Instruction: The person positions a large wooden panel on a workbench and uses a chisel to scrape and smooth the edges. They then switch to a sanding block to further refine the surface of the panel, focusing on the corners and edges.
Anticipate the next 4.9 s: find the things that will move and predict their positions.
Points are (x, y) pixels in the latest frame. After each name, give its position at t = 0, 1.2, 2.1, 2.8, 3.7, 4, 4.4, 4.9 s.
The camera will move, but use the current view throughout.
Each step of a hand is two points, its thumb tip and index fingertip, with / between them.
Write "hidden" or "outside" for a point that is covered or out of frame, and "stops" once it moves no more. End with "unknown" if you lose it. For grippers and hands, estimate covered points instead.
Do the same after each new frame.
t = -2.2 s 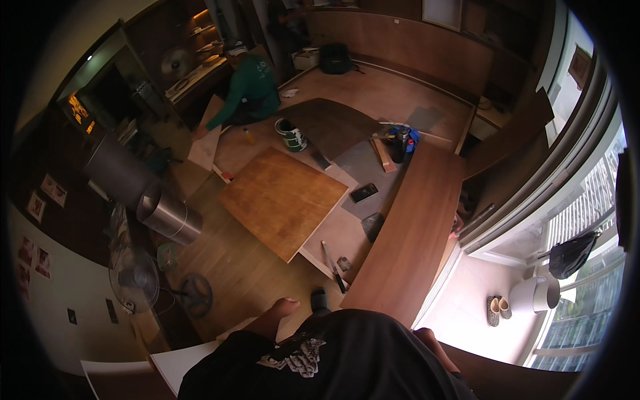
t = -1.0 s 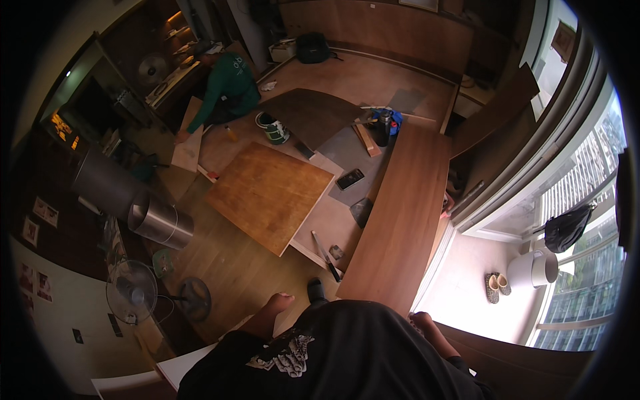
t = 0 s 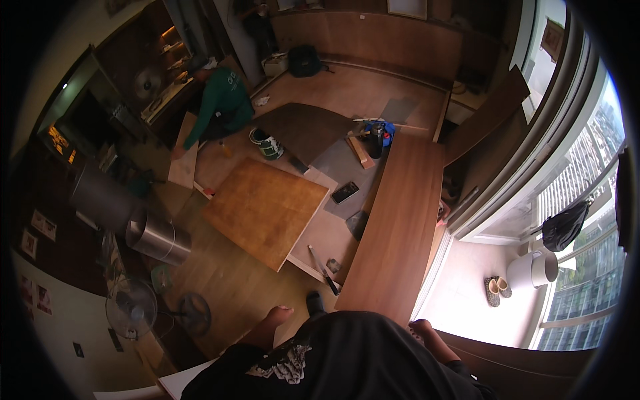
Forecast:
long black-handled chisel: (323, 271) (323, 271) (323, 271) (323, 271) (320, 267) (323, 269) (371, 258) (451, 238)
left hand: (293, 310)/(289, 311) (288, 315)/(285, 316) (294, 309)/(290, 320) (296, 311)/(290, 305) (293, 319)/(291, 311) (295, 320)/(294, 311) (301, 306)/(298, 301) (363, 224)/(358, 226)
right hand: (408, 325)/(408, 329) (409, 326)/(409, 329) (415, 329)/(416, 331) (382, 333)/(387, 330) (327, 287)/(328, 288) (325, 285)/(326, 286) (361, 274)/(360, 278) (435, 236)/(436, 241)

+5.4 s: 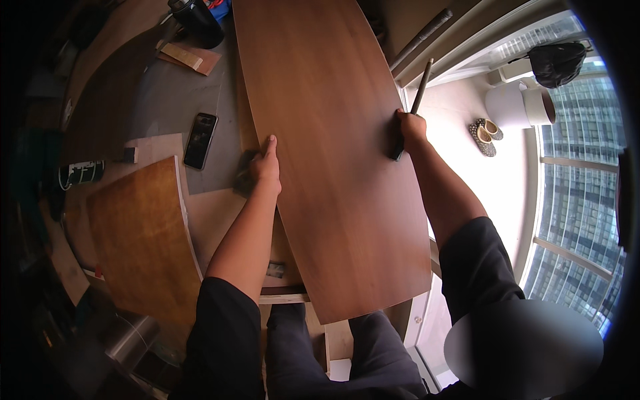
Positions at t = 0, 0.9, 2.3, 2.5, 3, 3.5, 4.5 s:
large brown wooden panel: (330, 140) (297, 70) (189, 254) (180, 341) outside outside (257, 354)
long black-handled chisel: (413, 110) (551, 216) (208, 346) (227, 350) (444, 290) (433, 298) (374, 397)
left hand: (272, 135)/(270, 150) (75, 124)/(123, 143) unknown
right hand: (393, 113)/(399, 119) (528, 174)/(505, 169) (199, 335)/(186, 331) (220, 342)/(211, 338) (433, 278)/(426, 265) (435, 280)/(416, 268) (379, 390)/(372, 377)

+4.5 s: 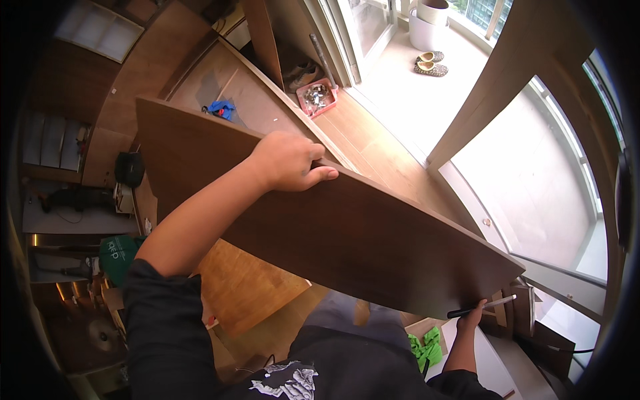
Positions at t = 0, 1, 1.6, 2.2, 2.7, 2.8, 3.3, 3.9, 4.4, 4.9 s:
large brown wooden panel: (305, 222) (346, 182) (330, 174) (330, 169) (331, 164) (330, 163) (337, 170) (354, 192) stops
long black-handled chisel: (482, 306) (444, 309) (425, 291) (413, 284) (402, 270) (400, 265) (399, 263) (426, 250) (416, 246) (412, 255)
left hand: (333, 173)/(306, 164) (368, 141)/(357, 136) (351, 128)/(340, 124) (345, 124)/(336, 119) (345, 109)/(334, 108) (342, 107)/(330, 105) (353, 147)/(348, 133) (360, 183)/(353, 166) stops
right hand: (486, 299)/(476, 294) (446, 299)/(436, 305) (424, 281)/(416, 287) (413, 276)/(405, 280) (404, 262)/(395, 266) (401, 258)/(392, 262) (399, 258)/(391, 262) (413, 246)/(411, 248) (401, 240)/(400, 243) (401, 248)/(396, 252)

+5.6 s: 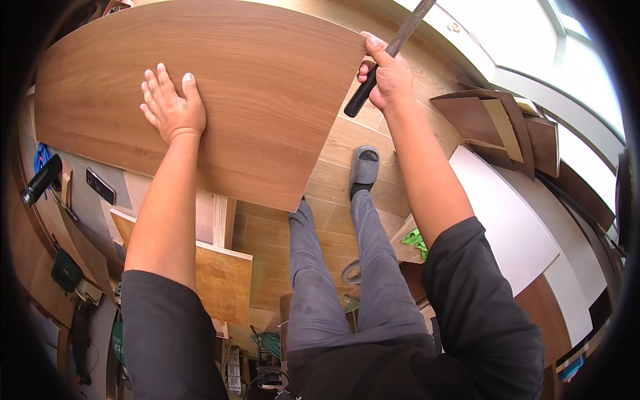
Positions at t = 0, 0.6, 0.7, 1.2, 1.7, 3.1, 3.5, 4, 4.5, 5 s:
long black-handled chisel: (391, 50) (400, 45) (395, 45) (394, 76) (391, 65) (372, 67) (366, 59) (362, 64) (365, 61) (348, 107)
left hand: (190, 75)/(159, 64) (185, 78)/(156, 66) (184, 80)/(156, 68) (178, 85)/(152, 72) (183, 87)/(156, 73) (189, 42)/(162, 31) stops
right hand: (370, 38)/(361, 38) (376, 53)/(371, 50) (380, 56)/(375, 57) (386, 77)/(385, 78) (378, 66)/(370, 57) (360, 47)/(359, 58) (368, 56)/(356, 43) (351, 39)/(352, 48) (353, 45)/(358, 49) (331, 93)/(335, 95)

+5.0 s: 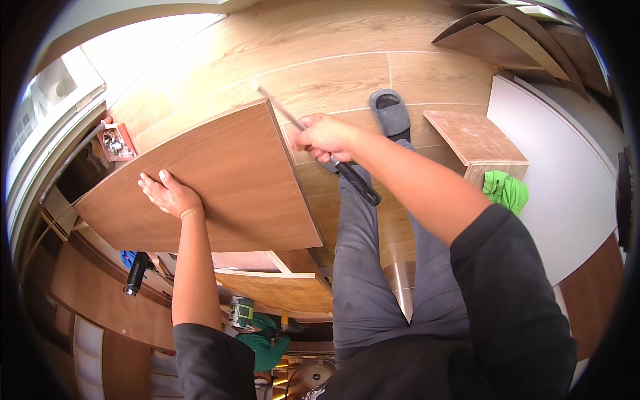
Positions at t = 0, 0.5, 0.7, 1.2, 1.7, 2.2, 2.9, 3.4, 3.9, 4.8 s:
long black-handled chisel: (317, 143) (293, 101) (285, 98) (288, 102) (292, 116) (306, 134) (294, 118) (301, 124) (308, 113) (308, 109)
right hand: (292, 141)/(297, 141) (286, 100)/(270, 87) (277, 99)/(261, 85) (287, 106)/(269, 91) (292, 117)/(277, 96) (300, 132)/(288, 106) (294, 126)/(282, 100) (304, 129)/(290, 105) (286, 116)/(284, 113) (293, 103)/(291, 90)

